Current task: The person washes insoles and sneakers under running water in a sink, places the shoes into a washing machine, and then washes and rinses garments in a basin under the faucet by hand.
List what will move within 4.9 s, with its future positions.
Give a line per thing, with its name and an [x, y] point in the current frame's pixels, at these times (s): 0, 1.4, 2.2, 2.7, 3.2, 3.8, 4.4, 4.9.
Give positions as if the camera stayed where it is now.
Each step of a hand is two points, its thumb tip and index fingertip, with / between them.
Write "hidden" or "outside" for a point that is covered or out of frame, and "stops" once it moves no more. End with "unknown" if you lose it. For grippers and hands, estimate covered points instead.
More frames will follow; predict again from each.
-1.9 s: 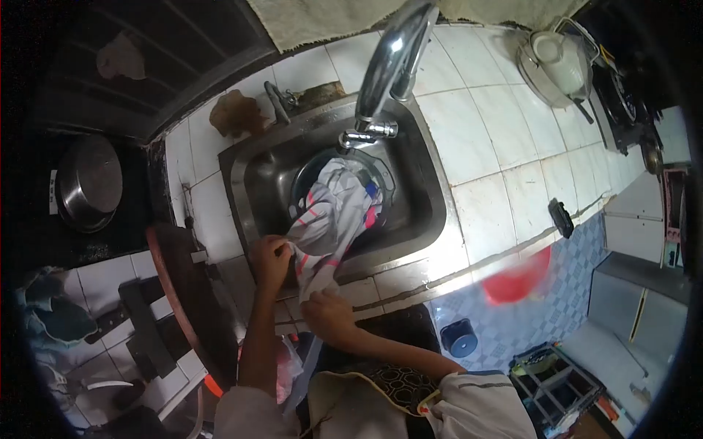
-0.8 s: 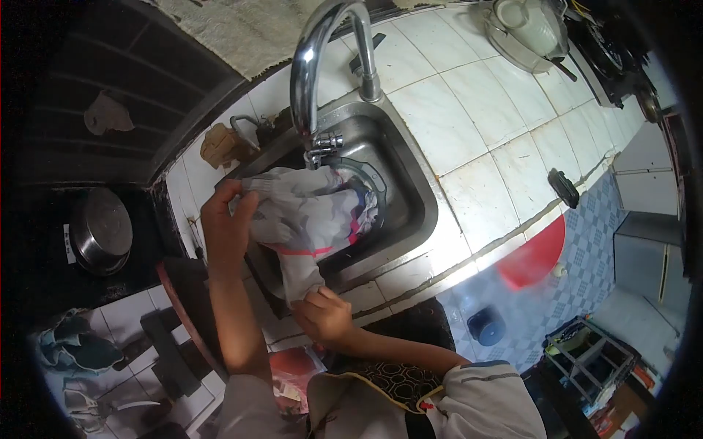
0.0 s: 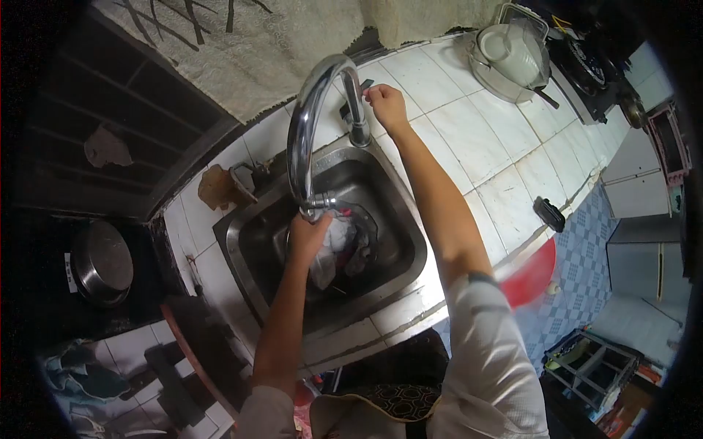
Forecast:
white jersey with pink stripes and number: [335, 244] [333, 230] [335, 234] [342, 225] [347, 227] [329, 228] [327, 224] [316, 245]
left hand: [329, 212]/[321, 211] [296, 221]/[305, 220] [296, 232]/[306, 226] [295, 215]/[312, 212] [302, 214]/[311, 210] [294, 243]/[299, 234] [295, 221]/[306, 216] [301, 246]/[300, 231]
right hand: [373, 88]/[367, 93] [306, 224]/[311, 225] [292, 251]/[296, 246] [293, 230]/[300, 222] [294, 227]/[298, 228] [302, 232]/[308, 226] [292, 227]/[300, 223] [325, 228]/[319, 205]

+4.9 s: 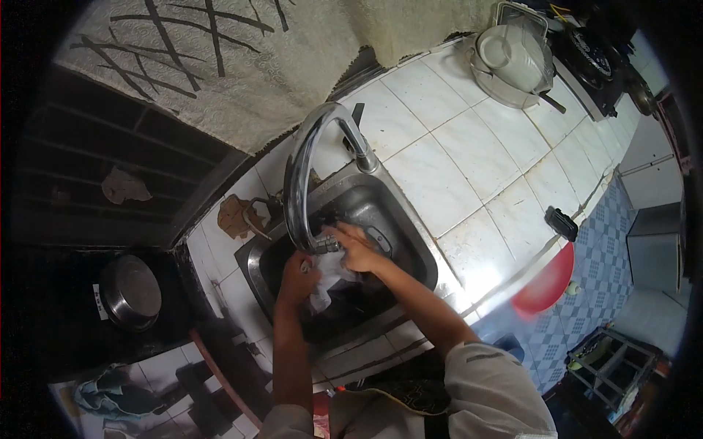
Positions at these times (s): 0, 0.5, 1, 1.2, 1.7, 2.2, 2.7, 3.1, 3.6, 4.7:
white jersey with pink stripes and number: [330, 272] [325, 266] [317, 274] [314, 272] [319, 270] [331, 264] [319, 259] [323, 272] [335, 260] [296, 295]
left hand: [316, 275]/[314, 260] [299, 257]/[309, 244] [289, 254]/[300, 250] [292, 267]/[297, 262] [309, 267]/[318, 258] [315, 259]/[329, 256] [319, 249]/[329, 243] [301, 253]/[315, 247] [320, 251]/[331, 244] [258, 301]/[266, 284]
right hand: [338, 255]/[331, 233] [302, 272]/[305, 260] [333, 245]/[332, 248] [332, 244]/[326, 243] [302, 276]/[307, 264] [321, 226]/[317, 222] [303, 296]/[296, 283] [298, 264]/[315, 257] [312, 262]/[324, 248] [374, 199]/[379, 184]

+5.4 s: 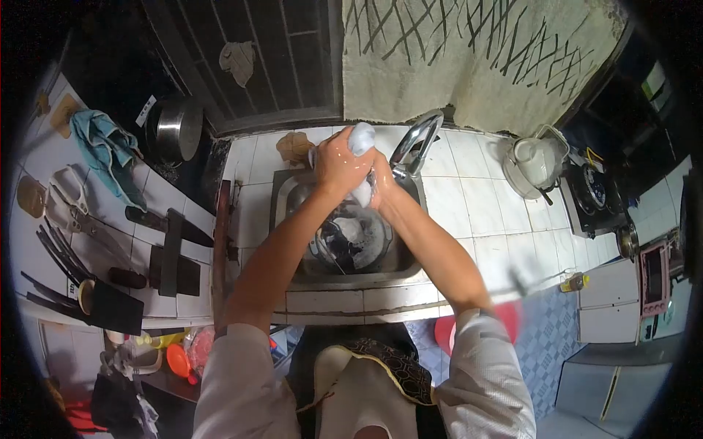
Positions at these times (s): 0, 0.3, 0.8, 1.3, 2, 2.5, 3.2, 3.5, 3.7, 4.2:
white jersey with pink stripes and number: [360, 159] [351, 168] [340, 198] [378, 316] [304, 430] outside hidden hidden hidden hidden
black washing machine lid: hidden hidden hidden [194, 428] [194, 428] outside [186, 438] [190, 421] [190, 421] hidden
left hand: [369, 146]/[358, 137] [359, 157]/[352, 145] [327, 178]/[329, 171] [332, 305]/[339, 295] outside outside outside/[229, 437] [285, 408]/[278, 392] [313, 355]/[306, 340] [326, 310]/[321, 295]
right hand: [360, 148]/[344, 152] [351, 155]/[334, 160] [380, 187]/[376, 182] [457, 263]/[444, 266] [318, 433]/[309, 421] outside [357, 399]/[354, 396] [391, 336]/[389, 335] [404, 282]/[404, 280] [344, 252]/[346, 254]

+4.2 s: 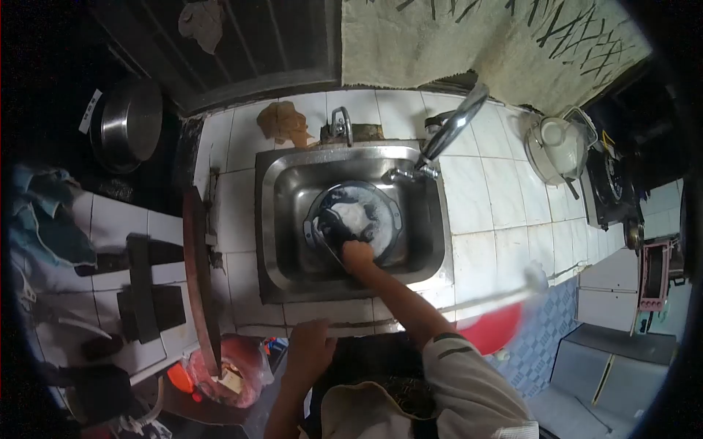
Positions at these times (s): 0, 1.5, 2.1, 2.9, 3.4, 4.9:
small white garment with pink trim: [350, 216] [384, 181] [361, 221] [373, 202] [348, 200] [348, 217]
left hand: [334, 340]/[327, 321] [360, 179]/[355, 144] [351, 199]/[349, 196] [382, 181]/[378, 177] [346, 176]/[341, 174] [348, 191]/[357, 191]
right hand: [347, 249]/[349, 250] [445, 123]/[450, 117] [467, 187]/[470, 189] [464, 110]/[463, 109] [355, 183]/[356, 170] [359, 186]/[357, 188]

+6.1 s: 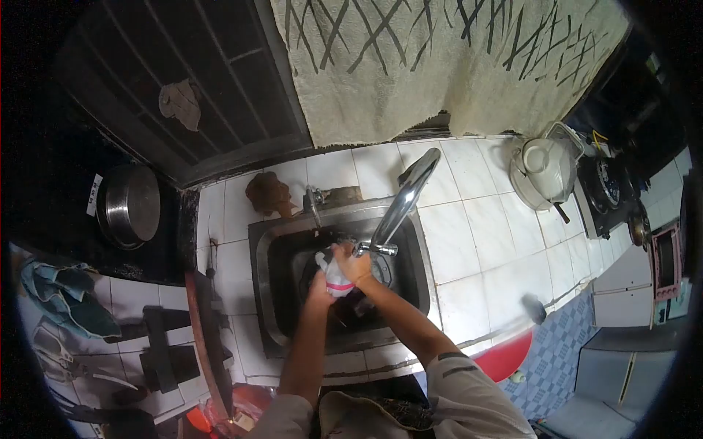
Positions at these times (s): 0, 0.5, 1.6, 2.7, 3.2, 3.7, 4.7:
small white garment with pink trim: [336, 275] [338, 273] [353, 328] hidden hidden hidden hidden
left hand: [326, 258]/[342, 255] [325, 250]/[341, 253] [291, 427]/[285, 420] outside [313, 349]/[313, 338] [339, 241]/[351, 237] [361, 251]/[362, 254]
right hand: [334, 249]/[341, 247] [333, 253]/[336, 258] [365, 303]/[347, 308] outside [358, 258]/[350, 258] [339, 252]/[345, 243] [433, 176]/[442, 165]

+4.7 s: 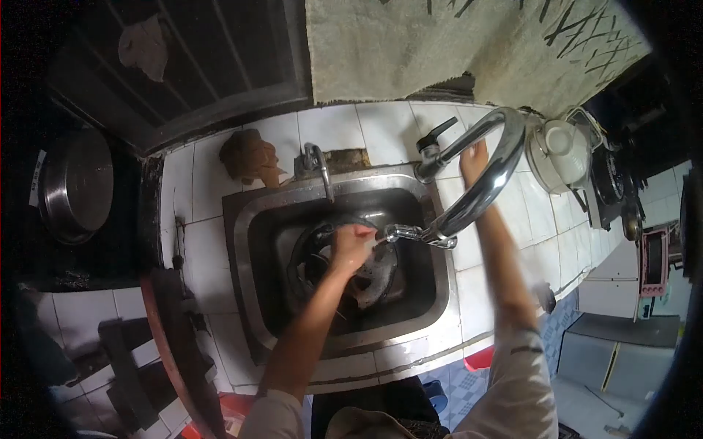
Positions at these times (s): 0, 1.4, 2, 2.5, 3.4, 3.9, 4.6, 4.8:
black and white drawstring garment: [362, 277] [335, 261] [328, 259] [334, 247] [319, 278] [348, 268] [362, 259] [360, 260]
left hand: [373, 232]/[374, 236] [310, 272]/[307, 268] [282, 274]/[276, 275] [255, 308]/[239, 315] unknown
right hand: [461, 143]/[469, 132] [353, 316]/[355, 312] [409, 342]/[407, 335] [409, 333]/[415, 330] [425, 346]/[420, 346] [410, 298]/[415, 295] [380, 302]/[384, 301] [379, 306]/[382, 305]

